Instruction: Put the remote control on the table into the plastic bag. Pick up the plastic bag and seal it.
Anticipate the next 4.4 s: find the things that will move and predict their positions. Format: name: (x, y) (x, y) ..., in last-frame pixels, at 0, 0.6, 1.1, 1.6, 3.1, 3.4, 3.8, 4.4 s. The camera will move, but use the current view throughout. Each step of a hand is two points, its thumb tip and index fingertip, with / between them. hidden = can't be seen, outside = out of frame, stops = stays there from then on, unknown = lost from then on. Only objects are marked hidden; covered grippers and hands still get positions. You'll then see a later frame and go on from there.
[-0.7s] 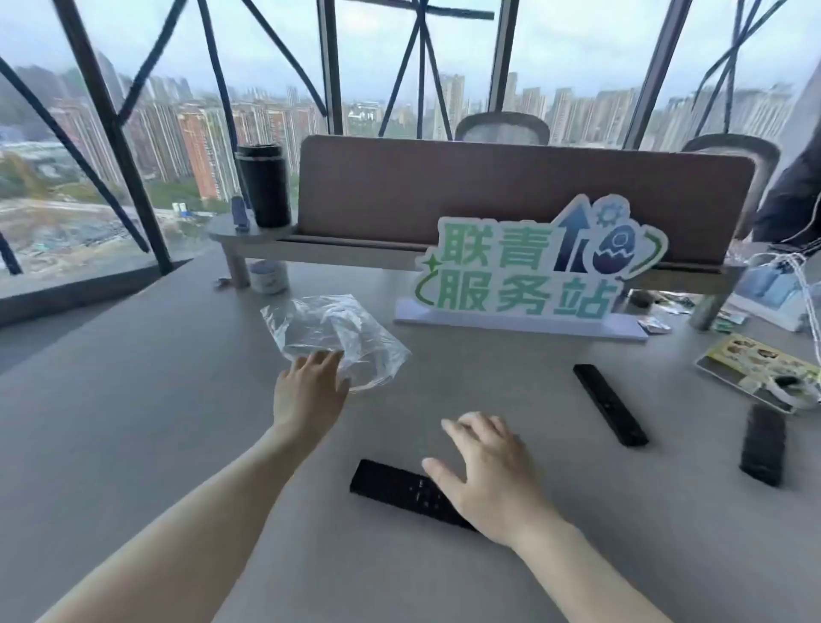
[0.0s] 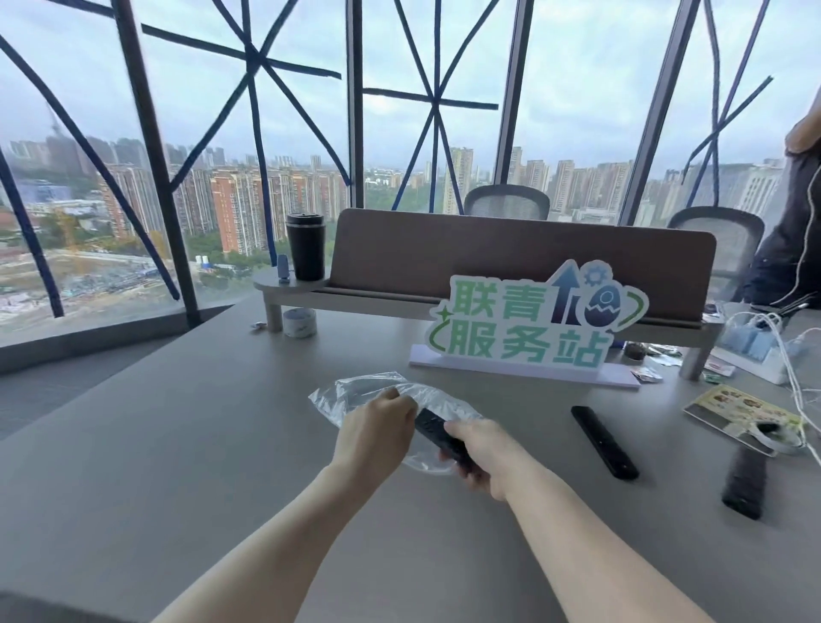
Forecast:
clear plastic zip bag: (391, 417) (418, 417) (430, 421) (453, 438) (486, 471) (529, 467) (565, 408) (603, 467)
black remote control: (445, 438) (484, 413) (484, 413) (484, 413) hidden hidden (589, 486) (609, 552)
black remote control: (604, 442) (605, 438) (586, 465) hidden hidden hidden (569, 458) (601, 528)
black remote control: (747, 480) (747, 480) (747, 480) (747, 480) (503, 488) (512, 468) (591, 467) (636, 525)
left hand: (406, 408)/(405, 420) (451, 415)/(460, 392) (478, 405)/(473, 422) (520, 401)/(512, 414) (541, 468)/(540, 445) (458, 463)/(490, 441) (484, 298)/(488, 293) (520, 335)/(526, 337)
right hand: (447, 426)/(442, 442) (614, 442)/(631, 457) (604, 465)/(628, 487) (684, 476)/(676, 492) (585, 470)/(578, 484) (599, 444)/(586, 445) (674, 311)/(659, 294) (715, 323)/(700, 342)

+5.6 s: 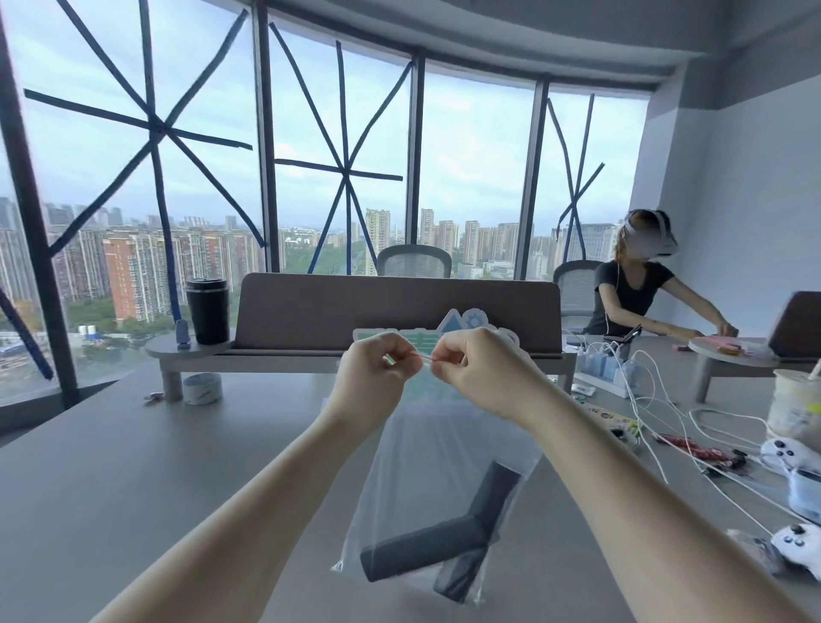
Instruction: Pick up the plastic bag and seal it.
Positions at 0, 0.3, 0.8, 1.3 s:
clear plastic zip bag: (434, 482) (395, 459) (350, 452) (254, 375)
black remote control: (421, 548) (374, 520) (336, 519) (255, 412)
black remote control: (464, 563) (402, 549) (362, 539) hidden
black remote control: (485, 516) (432, 504) (384, 495) (270, 396)
left hand: (417, 359)/(415, 367) (353, 337)/(357, 342) (287, 341)/(288, 348) (188, 325)/(188, 319)
right hand: (432, 360)/(436, 370) (462, 370)/(468, 382) (434, 365)/(449, 379) (304, 322)/(310, 333)

